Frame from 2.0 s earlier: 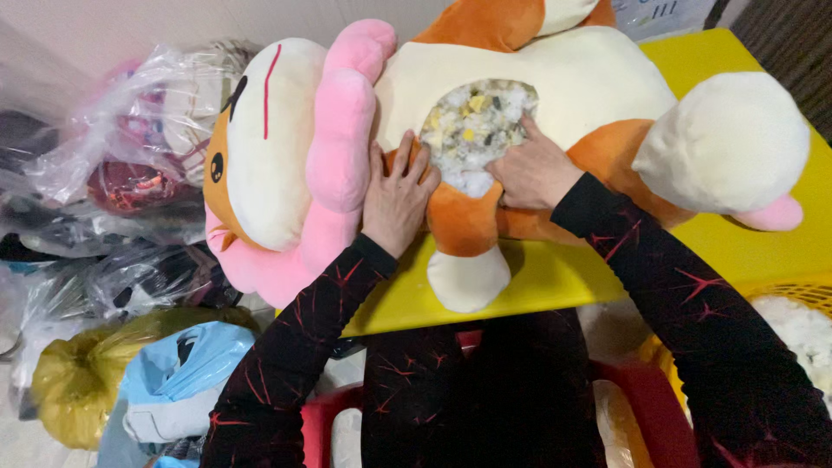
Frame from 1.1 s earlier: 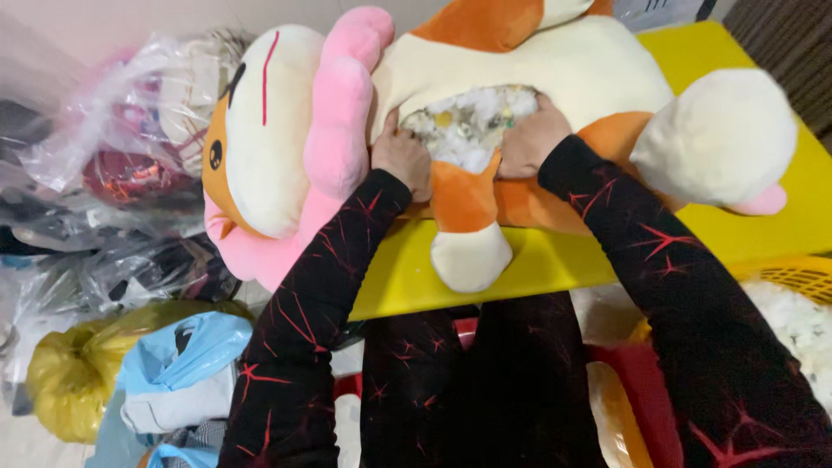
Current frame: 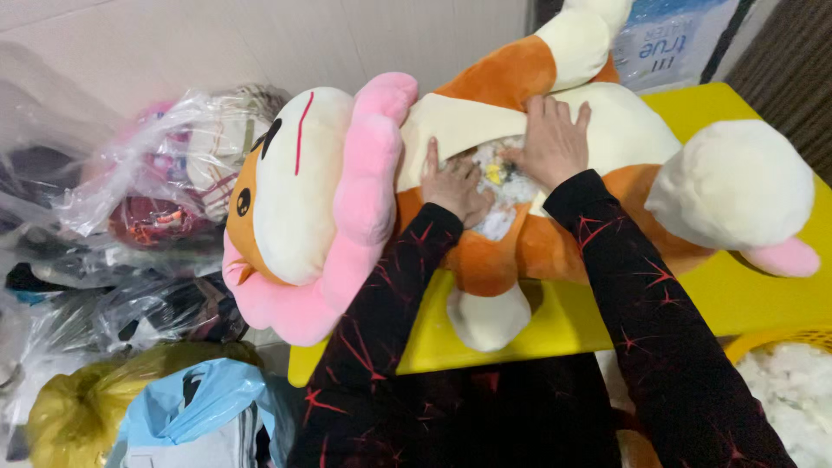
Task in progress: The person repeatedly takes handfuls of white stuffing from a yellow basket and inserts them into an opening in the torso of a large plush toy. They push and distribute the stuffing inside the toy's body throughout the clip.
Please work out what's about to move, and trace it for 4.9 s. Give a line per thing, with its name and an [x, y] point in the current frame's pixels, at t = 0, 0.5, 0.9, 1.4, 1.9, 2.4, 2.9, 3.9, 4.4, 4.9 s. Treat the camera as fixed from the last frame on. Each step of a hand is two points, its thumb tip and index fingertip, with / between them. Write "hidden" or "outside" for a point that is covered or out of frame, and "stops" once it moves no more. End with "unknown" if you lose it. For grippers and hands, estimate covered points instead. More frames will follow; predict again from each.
large plush lion with pink mane: [478, 175] [488, 187] [465, 178] [465, 178] [465, 178] [465, 178] [465, 178] [465, 178] [461, 187] [463, 176]
handful of white stuffing: hidden hidden hidden hidden hidden hidden outside [475, 167] [463, 167] hidden
left hand: [492, 194]/[477, 167] [492, 233]/[511, 202] outside outside outside/[810, 464] outside outside [463, 159]/[451, 148] [440, 192]/[442, 172] [474, 215]/[454, 187]
right hand: [501, 153]/[527, 106] [606, 380]/[578, 350] outside [728, 368]/[794, 337] [784, 457]/[779, 445] [794, 448]/outside outside [495, 174]/[477, 147] [481, 193]/[472, 157] [493, 199]/[520, 202]

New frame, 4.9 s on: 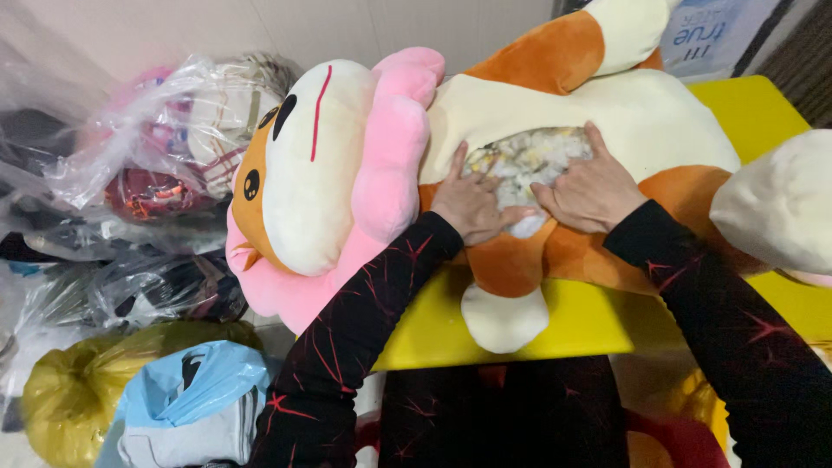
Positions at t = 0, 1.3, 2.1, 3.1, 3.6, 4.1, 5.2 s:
large plush lion with pink mane: [507, 172] [612, 200] [612, 200] [524, 177] [514, 178] [503, 165] [516, 172]
handful of white stuffing: hidden outside outside [547, 163] [528, 169] hidden hidden
left hand: [526, 215]/[501, 184] outside outside [508, 194]/[545, 150] [518, 216]/[509, 188] [500, 195]/[469, 202] [558, 180]/[551, 156]
right hand: [546, 199]/[573, 204] outside outside [564, 182]/[549, 138] [541, 204]/[522, 172] [582, 177]/[599, 183] [584, 166]/[614, 127]

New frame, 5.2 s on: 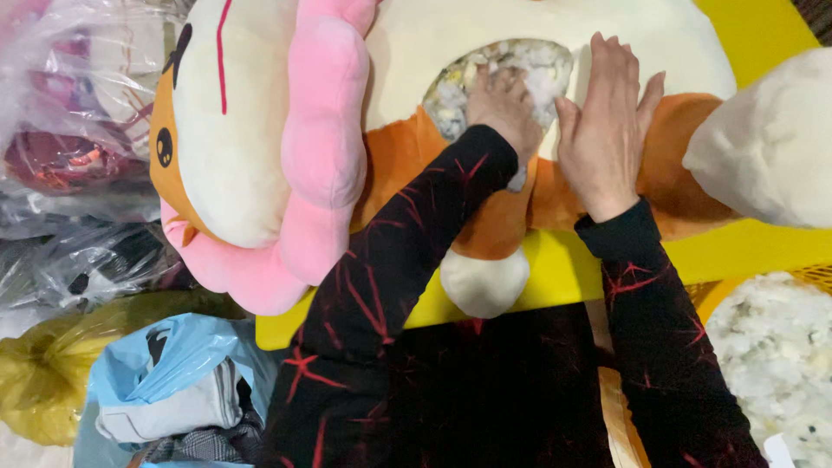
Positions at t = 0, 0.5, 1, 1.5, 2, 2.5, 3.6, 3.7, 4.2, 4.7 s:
large plush lion with pink mane: [481, 110] [475, 102] [475, 92] [473, 104] [472, 121] [469, 121] [471, 86] [473, 95] [466, 120] [447, 114]
left hand: [530, 120]/[522, 89] [478, 132]/[485, 100] [468, 115]/[457, 67] [505, 121]/[509, 84] [521, 140]/[536, 85] [535, 116]/[548, 83] [387, 44]/[406, 18] [417, 31]/[419, 8] [500, 142]/[511, 104] [645, 257]/[666, 171]
right hand: [561, 101]/[599, 46] [505, 132]/[505, 79] [547, 59]/[564, 11] [531, 111]/[540, 73] [582, 108]/[580, 80] [581, 100]/[578, 55] [556, 79]/[580, 90] [558, 85]/[578, 97] [553, 219]/[538, 162] [743, 342]/[741, 325]

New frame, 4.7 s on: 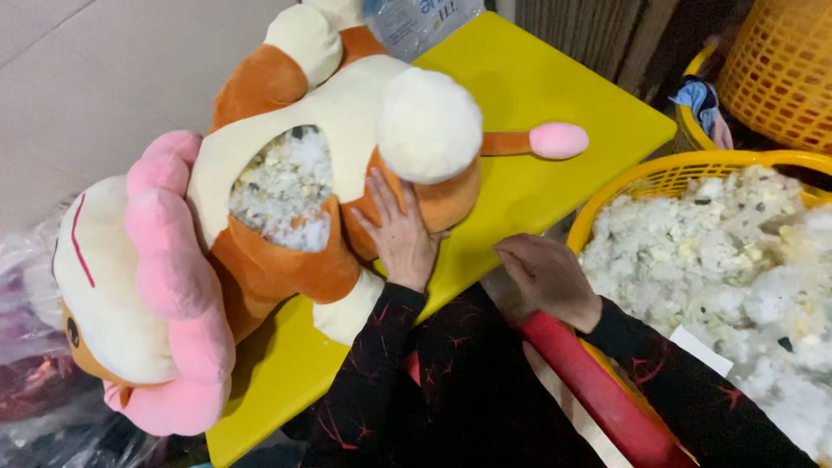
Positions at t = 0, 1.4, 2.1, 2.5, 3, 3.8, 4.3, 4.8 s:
large plush lion with pink mane: [273, 202] [329, 200] [300, 201] stops
handful of white stuffing: hidden hidden hidden hidden hidden [683, 248] [675, 248] [364, 241]
left hand: [441, 231]/[396, 174] [233, 104]/[213, 105] [239, 166]/[205, 132] [389, 266]/[388, 239] [618, 274]/[624, 259] [656, 252]/[632, 209] [660, 256]/[665, 246] [343, 259]/[351, 224]
right hand: [501, 258]/[497, 247] [251, 51]/[276, 25] [308, 196]/[284, 149] [504, 269]/[488, 248] [667, 280]/[687, 235] [688, 259]/[691, 236] [712, 270]/[716, 246] [609, 311]/[600, 284]

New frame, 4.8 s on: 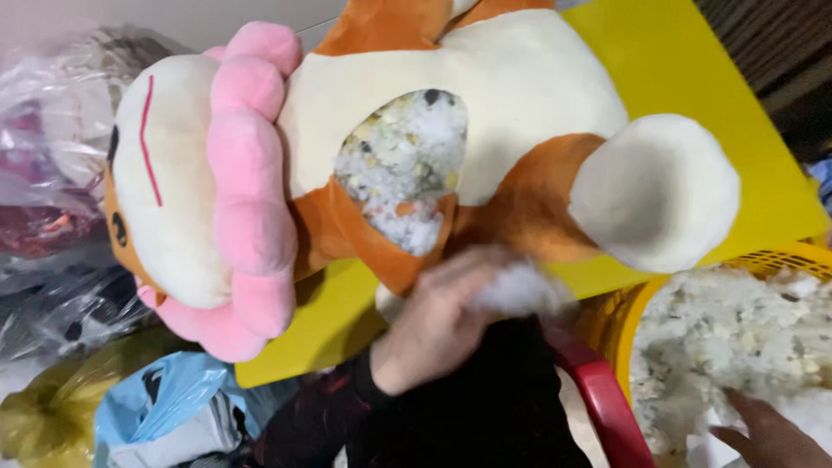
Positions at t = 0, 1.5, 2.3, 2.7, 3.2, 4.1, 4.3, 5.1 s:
large plush lion with pink mane: [387, 169] [389, 148] [407, 131] [394, 134] [395, 132] [373, 133] stops
handful of white stuffing: [523, 290] [390, 168] hidden hidden hidden hidden hidden hidden
handful of white stuffing: hidden hidden hidden hidden hidden hidden [788, 389] [630, 337]
left hand: [485, 296]/[514, 264] [347, 232]/[366, 198] [358, 183]/[354, 175] [369, 205]/[387, 162] [345, 208]/[356, 189] [714, 421]/[745, 415] [726, 417]/[756, 411] [612, 371]/[628, 324]
right hand: [702, 399]/[701, 366] [433, 232]/[399, 168] [440, 187]/[444, 174] [425, 189]/[389, 126] [438, 192]/[435, 162] [761, 407]/[801, 384] [777, 400]/[794, 382] [626, 378]/[635, 321]

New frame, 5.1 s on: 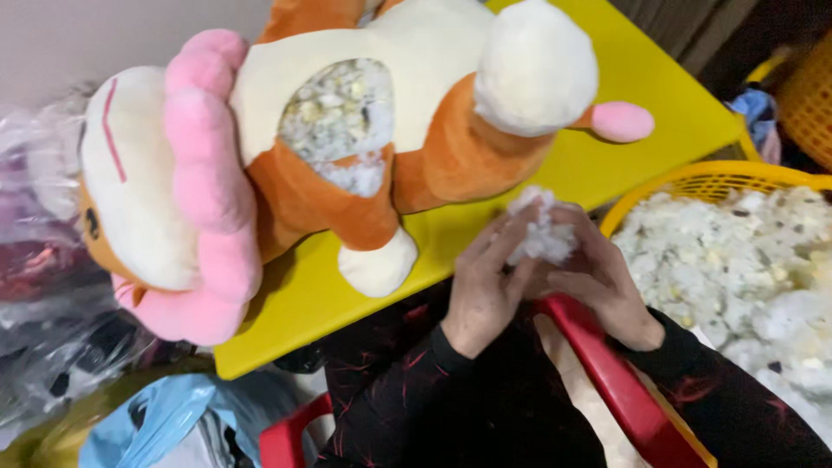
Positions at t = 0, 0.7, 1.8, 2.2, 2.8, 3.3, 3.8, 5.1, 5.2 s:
large plush lion with pink mane: [325, 137] [348, 123] [340, 126] stops
handful of white stuffing: [542, 229] [328, 118] hidden hidden hidden hidden hidden hidden hidden
handful of white stuffing with yellow bits: hidden hidden hidden hidden hidden hidden outside [780, 281] [775, 274]
left hand: [532, 258]/[531, 208] [291, 169]/[292, 103] [310, 206]/[306, 150] [561, 302]/[582, 242] [674, 349]/[708, 302] [687, 348]/[720, 313] [713, 350]/[745, 317] [757, 263]/[778, 253] [742, 254]/[767, 242]
right hand: [552, 273]/[547, 220] [374, 123]/[353, 80] [452, 223]/[421, 161] [817, 323]/outside [830, 313]/outside outside [817, 268]/outside [744, 313]/outside [748, 320]/outside

